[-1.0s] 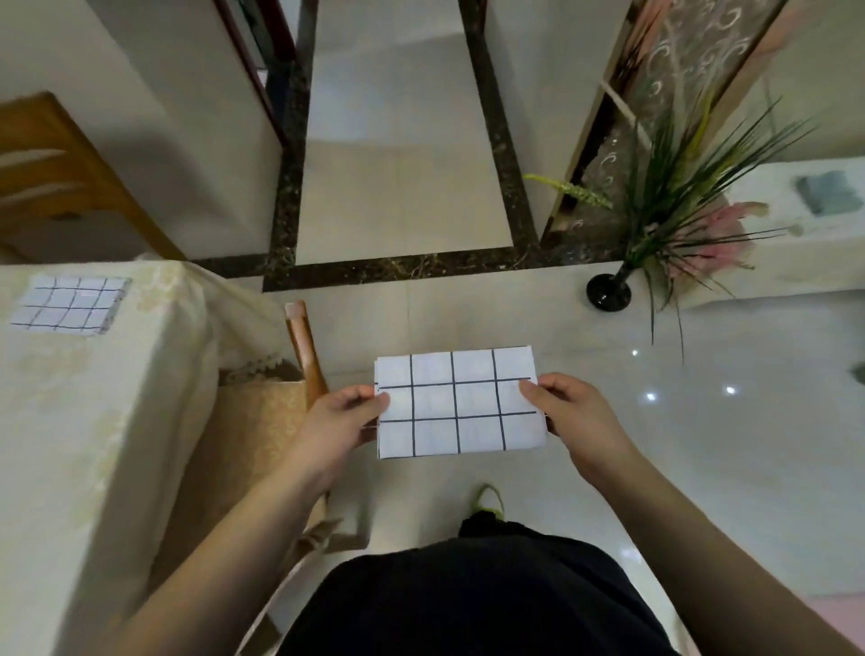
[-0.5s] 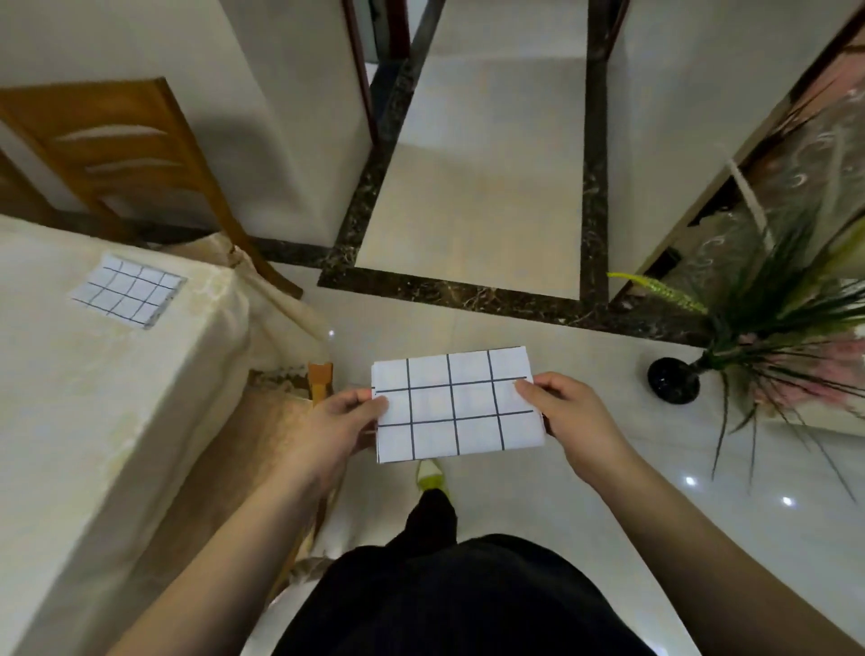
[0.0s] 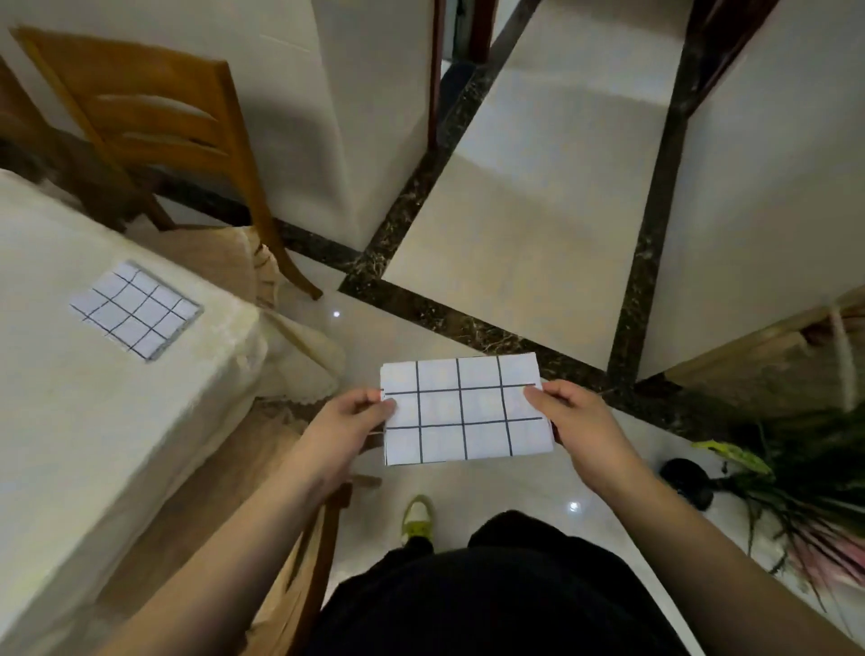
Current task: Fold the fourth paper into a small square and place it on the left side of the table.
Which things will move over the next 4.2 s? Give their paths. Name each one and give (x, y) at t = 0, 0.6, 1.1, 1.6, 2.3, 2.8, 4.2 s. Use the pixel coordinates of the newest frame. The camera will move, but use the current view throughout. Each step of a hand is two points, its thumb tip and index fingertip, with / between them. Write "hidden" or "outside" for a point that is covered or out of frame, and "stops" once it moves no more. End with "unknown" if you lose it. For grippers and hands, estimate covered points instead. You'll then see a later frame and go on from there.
folded white grid-patterned sheet: (464, 408) (444, 265) (362, 212) (238, 200) (124, 255) (129, 305) (144, 319)
left hand: (393, 403)/(398, 408) (387, 271)/(390, 281) (318, 244)/(324, 242) (201, 237)/(215, 244) (137, 296)/(142, 293) (155, 334)/(163, 336) (162, 309)/(129, 343)
right hand: (525, 388)/(520, 391) (483, 236)/(482, 243) (385, 176)/(384, 183) (247, 158)/(250, 164) (89, 223)/(100, 231) (83, 288)/(90, 285) (138, 317)/(107, 337)

